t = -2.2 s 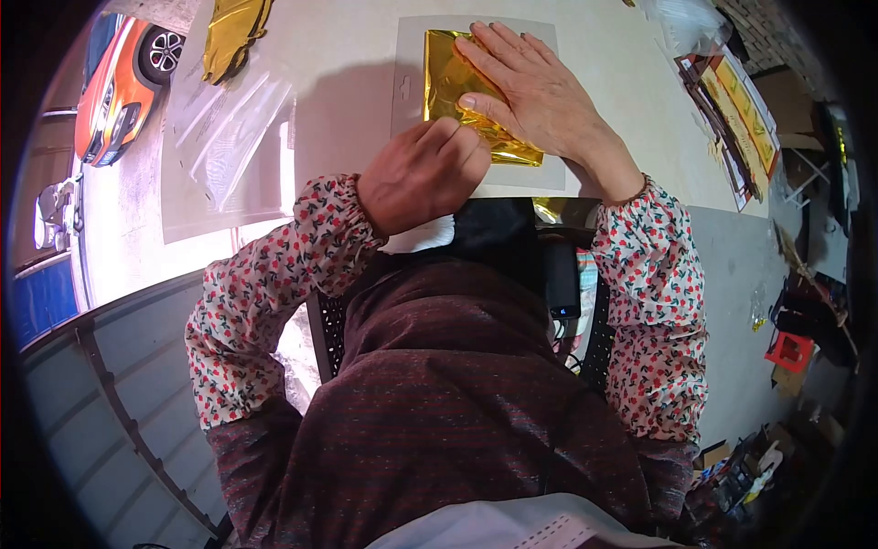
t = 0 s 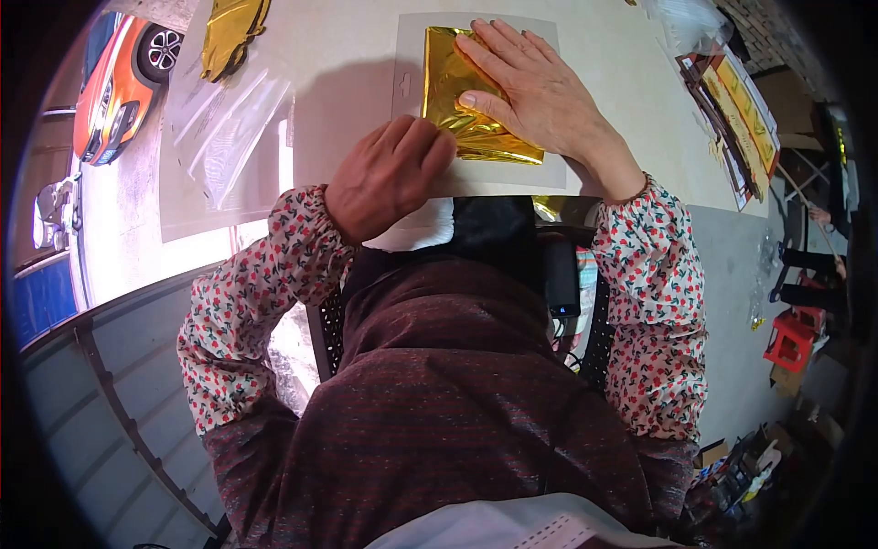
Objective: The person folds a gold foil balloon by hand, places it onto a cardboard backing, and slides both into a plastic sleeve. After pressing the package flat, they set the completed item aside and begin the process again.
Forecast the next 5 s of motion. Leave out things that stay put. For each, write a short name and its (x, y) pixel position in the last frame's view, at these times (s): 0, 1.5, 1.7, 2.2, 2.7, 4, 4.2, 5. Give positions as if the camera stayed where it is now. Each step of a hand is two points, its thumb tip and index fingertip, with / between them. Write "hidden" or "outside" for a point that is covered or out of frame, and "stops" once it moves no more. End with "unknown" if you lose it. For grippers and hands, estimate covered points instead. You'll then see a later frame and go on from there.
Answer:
left hand: (427, 168)/(444, 141) (457, 187)/(476, 158) (481, 224)/(472, 155) (482, 219)/(475, 153) (448, 152)/(449, 40) (442, 155)/(433, 37) (444, 157)/(431, 38) (450, 155)/(435, 35)

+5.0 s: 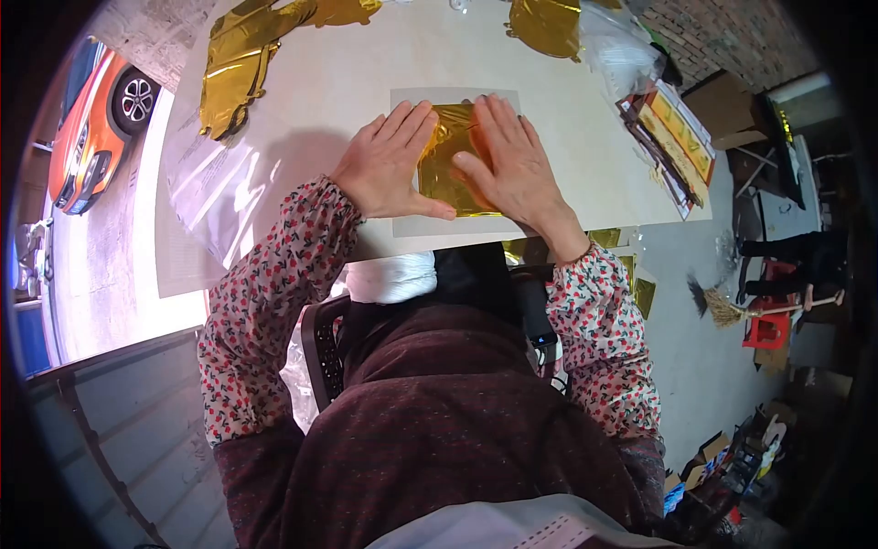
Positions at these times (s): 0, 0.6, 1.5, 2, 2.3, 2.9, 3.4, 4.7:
folded gold foil balloon: (464, 159) (467, 158) (468, 188) (471, 222) (470, 228) (471, 227) (473, 226) (461, 231)
cardboard backing card: (457, 162) (459, 157) (459, 187) (462, 219) (461, 225) (464, 224) (464, 223) (456, 228)
left hand: (446, 213)/(427, 112) (442, 210)/(425, 112) (430, 233)/(442, 137) (428, 268)/(451, 166) (432, 275)/(450, 175) (430, 275)/(449, 170) (430, 273)/(448, 164) (470, 297)/(510, 203)
right hand: (460, 154)/(488, 102) (529, 239)/(539, 242) (517, 253)/(505, 256) (506, 227)/(501, 250) (494, 232)/(485, 231) (495, 229)/(487, 223) (495, 232)/(488, 225) (483, 238)/(475, 227)

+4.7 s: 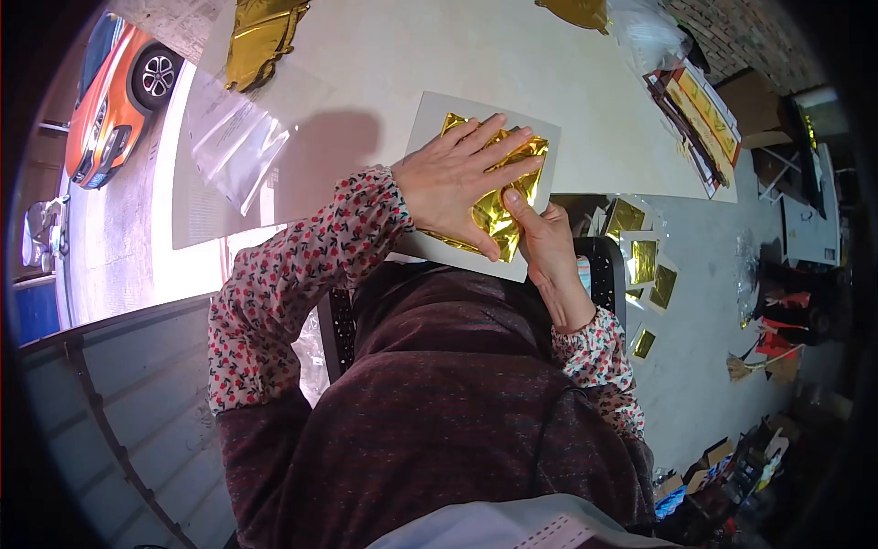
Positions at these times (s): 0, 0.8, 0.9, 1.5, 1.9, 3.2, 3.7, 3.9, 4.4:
folded gold foil balloon: (486, 187) (481, 189) (482, 186) (567, 182) (577, 192) (589, 188) (643, 183) (611, 210) (569, 223)
cardboard backing card: (480, 187) (473, 192) (474, 189) (554, 182) (567, 190) (586, 180) (632, 177) (601, 210) (560, 220)
clear plastic sleeve with printed text: (236, 161) (236, 161) (236, 161) (337, 140) (368, 129) (404, 158) (430, 144) (417, 138) (427, 126)
left hand: (492, 255)/(537, 160) (414, 58)/(459, 64) (365, 44)/(428, 52) (428, 233)/(409, 178) (379, 99)/(388, 61) (465, 129)/(452, 133) (446, 86)/(464, 53) (437, 113)/(464, 86) (456, 129)/(489, 82)
right hand: (508, 195)/(500, 185) (506, 194)/(498, 191) (506, 196)/(500, 193) (589, 200)/(581, 193) (601, 211)/(595, 201) (608, 216)/(602, 208) (658, 214)/(653, 201) (632, 230)/(626, 218) (592, 236)/(588, 222)

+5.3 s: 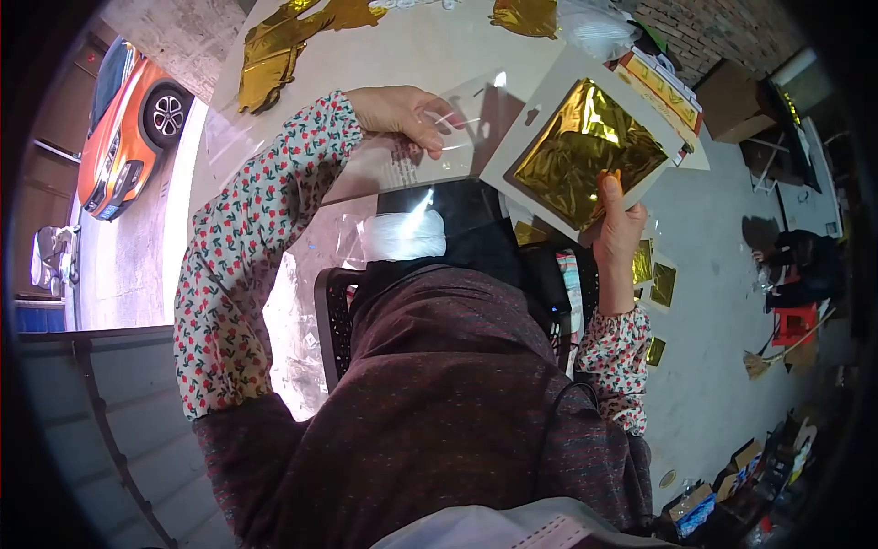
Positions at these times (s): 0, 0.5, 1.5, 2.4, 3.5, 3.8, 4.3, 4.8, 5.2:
folded gold foil balloon: (586, 154) (541, 173) (515, 173) (508, 180) (497, 215) (493, 224) (498, 230) (484, 206) (480, 193)
cardboard backing card: (580, 148) (539, 167) (507, 174) (499, 178) (488, 222) (488, 231) (492, 236) (478, 206) (476, 193)
clear plastic sleeve with printed text: (412, 151) (392, 151) (364, 175) (360, 177) (368, 246) (372, 253) (379, 262) (386, 231) (378, 192)
left hand: (443, 148)/(457, 130) (440, 106)/(443, 109) (418, 111)/(433, 103) (417, 113)/(428, 106) (423, 171)/(427, 160) (418, 187)/(420, 180) (427, 237)/(432, 233) (440, 217)/(441, 211) (423, 190)/(436, 186)
right hand: (607, 180)/(603, 172) (564, 190)/(558, 185) (541, 176)/(536, 171) (533, 181)/(527, 174) (525, 208)/(517, 205) (518, 217)/(512, 217) (516, 224)/(520, 233) (505, 208)/(504, 214) (505, 199)/(500, 194)

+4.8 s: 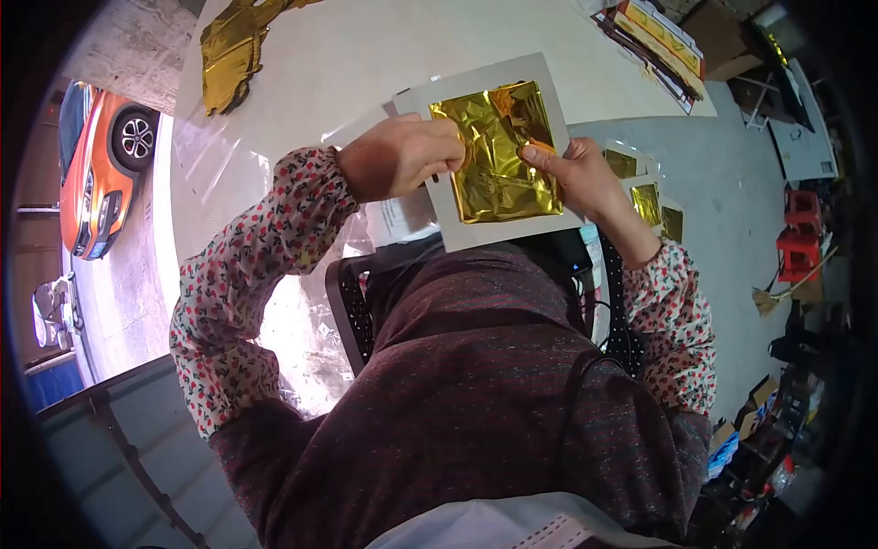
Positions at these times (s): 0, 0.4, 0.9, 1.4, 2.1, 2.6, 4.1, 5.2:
folded gold foil balloon: (497, 154) (491, 138) (487, 123) (481, 117) (470, 113) (468, 83) (437, 78) (418, 90)
cardboard backing card: (490, 154) (486, 138) (479, 127) (473, 119) (464, 116) (460, 89) (431, 79) (414, 91)
clear plastic sleeve with printed text: (384, 199) (368, 152) (390, 129) (420, 111) (429, 96) (436, 85) (414, 68) (397, 81)
left hand: (447, 172)/(446, 165) (423, 142)/(438, 134) (438, 130)/(412, 55) (484, 131)/(465, 50) unknown
right hand: (522, 153)/(519, 162) (521, 142)/(512, 138) (514, 127)/(506, 127) (506, 119)/(498, 123) (505, 138)/(501, 141) (490, 117)/(482, 117) (506, 79)/(497, 50) (470, 111)/(457, 66)

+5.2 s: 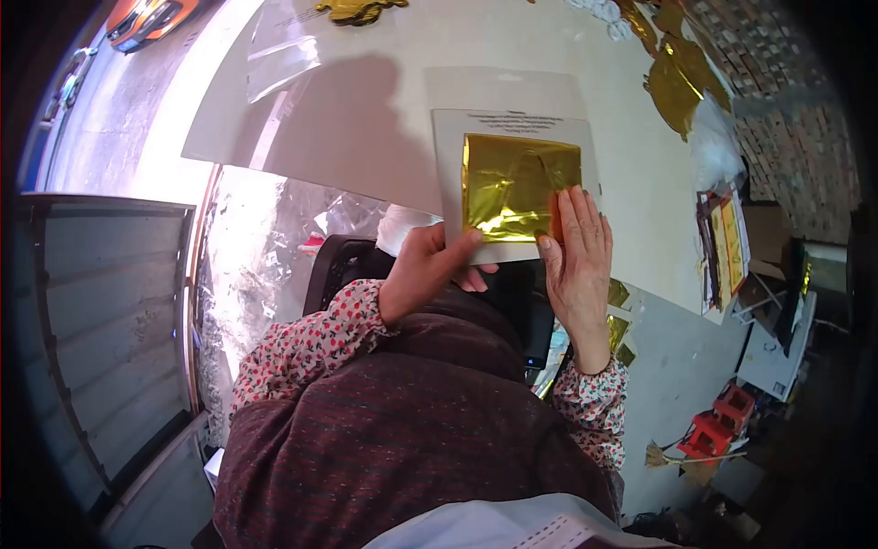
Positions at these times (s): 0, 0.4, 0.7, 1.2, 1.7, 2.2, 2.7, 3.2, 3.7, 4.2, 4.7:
folded gold foil balloon: (521, 188) (538, 219) (542, 226) (557, 250) (546, 287) (507, 318) (503, 307) (500, 307) (499, 319) (497, 316) (501, 286)
cardboard backing card: (517, 185) (533, 218) (535, 231) (548, 258) (543, 292) (503, 324) (495, 323) (491, 317) (489, 326) (490, 322) (495, 292)
clear plastic sleeve with printed text: (512, 165) (529, 196) (531, 212) (549, 237) (551, 270) (510, 301) (502, 301) (497, 296) (492, 306) (494, 303) (499, 279)
left hand: (475, 233)/(488, 245) (484, 269)/(500, 277) (494, 299)/(503, 301) (493, 300)/(501, 311) (474, 324)/(478, 327) (453, 338)/(462, 294) (443, 340)/(450, 308) (426, 312)/(439, 298) (420, 311)/(438, 323) (431, 356)/(443, 320) (430, 318)/(440, 309)
right hand: (545, 236)/(565, 193) (539, 300)/(555, 276) (517, 304)/(543, 274) (539, 331)/(555, 315) (593, 327)/(580, 315) (527, 373)/(546, 337) (524, 366)/(530, 338) (546, 358)/(541, 344) (549, 357)/(536, 353) (542, 366)/(532, 359) (548, 350)/(533, 349)

